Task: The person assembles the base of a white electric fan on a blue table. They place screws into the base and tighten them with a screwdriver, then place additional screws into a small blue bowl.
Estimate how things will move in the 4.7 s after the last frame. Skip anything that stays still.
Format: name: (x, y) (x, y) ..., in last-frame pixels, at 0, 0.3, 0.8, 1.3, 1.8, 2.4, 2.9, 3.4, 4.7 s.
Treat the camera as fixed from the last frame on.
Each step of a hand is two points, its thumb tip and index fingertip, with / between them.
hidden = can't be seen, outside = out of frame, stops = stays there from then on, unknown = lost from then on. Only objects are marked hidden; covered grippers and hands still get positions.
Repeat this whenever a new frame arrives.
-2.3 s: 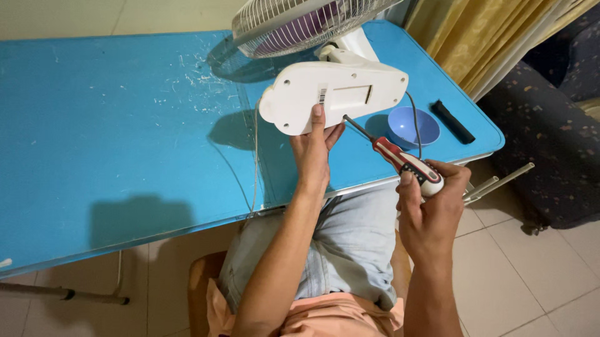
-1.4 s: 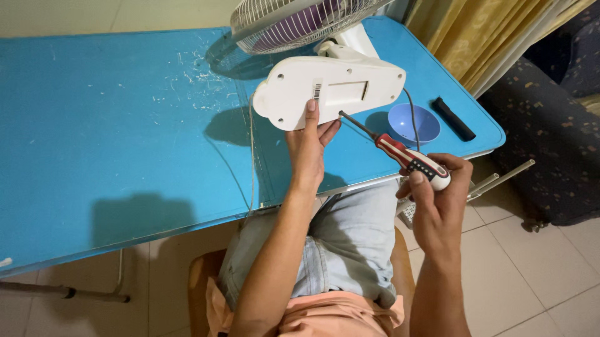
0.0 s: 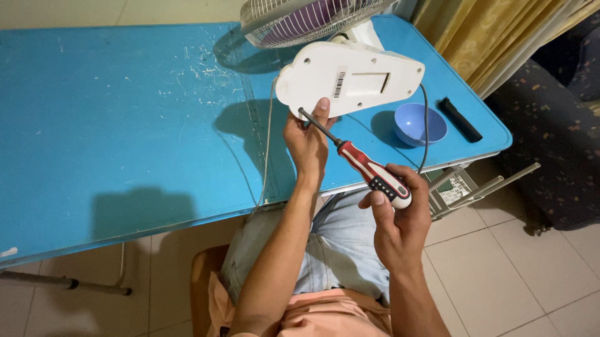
stars-and-stripes handled screwdriver: (358, 159) (354, 159) (357, 155) (374, 156) (374, 122) (375, 113) (385, 111) (367, 161) (365, 156)
right hand: (374, 193)/(391, 169) (368, 194)/(387, 167) (368, 187)/(386, 159) (389, 188)/(409, 160) (389, 164)/(414, 138) (393, 146)/(417, 122) (417, 138)/(426, 118) (391, 190)/(406, 165) (378, 187)/(397, 162)

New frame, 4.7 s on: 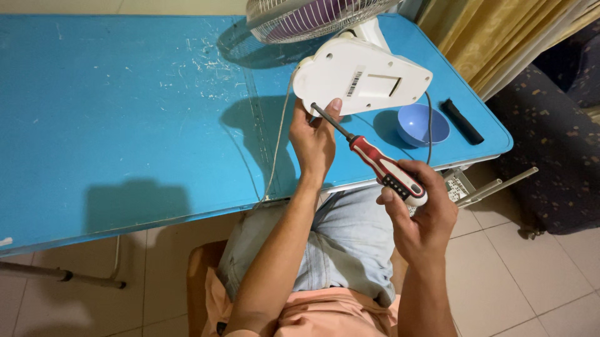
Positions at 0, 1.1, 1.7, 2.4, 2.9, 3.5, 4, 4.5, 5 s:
stars-and-stripes handled screwdriver: (371, 155) (388, 120) (389, 119) (403, 134) (420, 164) (417, 156) (417, 151) (417, 150) (409, 154)
left hand: (336, 101)/(322, 87) (334, 101)/(321, 88) (336, 102)/(323, 89) (329, 99)/(321, 86) stops
right hand: (384, 188)/(404, 163) (404, 162)/(430, 137) (405, 160)/(431, 135) (432, 168)/(446, 147) (437, 188)/(451, 171) (435, 184)/(449, 168) (430, 179)/(449, 161) (439, 169)/(443, 158) (425, 174)/(435, 160)

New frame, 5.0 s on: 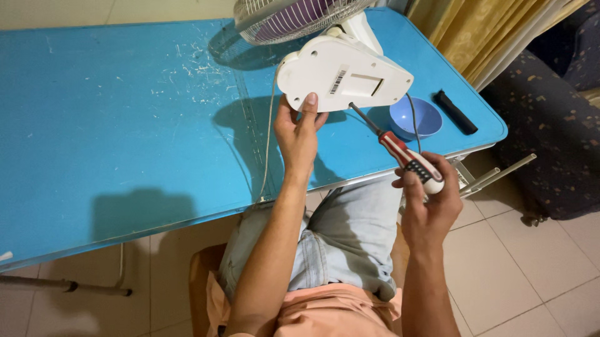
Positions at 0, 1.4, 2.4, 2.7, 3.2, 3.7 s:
white electric desk fan: (338, 56) (338, 58) (338, 57) (338, 54) (308, 56) (310, 81)
stars-and-stripes handled screwdriver: (397, 149) (415, 155) (422, 117) (421, 116) (383, 161) (336, 156)
left hand: (310, 96)/(306, 86) (309, 96)/(302, 86) (309, 96)/(302, 86) (309, 96)/(302, 88) (266, 96)/(259, 87) (251, 119)/(235, 114)
right hand: (414, 168)/(424, 153) (437, 171)/(443, 158) (445, 140)/(450, 133) (448, 140)/(449, 138) (402, 174)/(407, 163) (345, 176)/(350, 160)

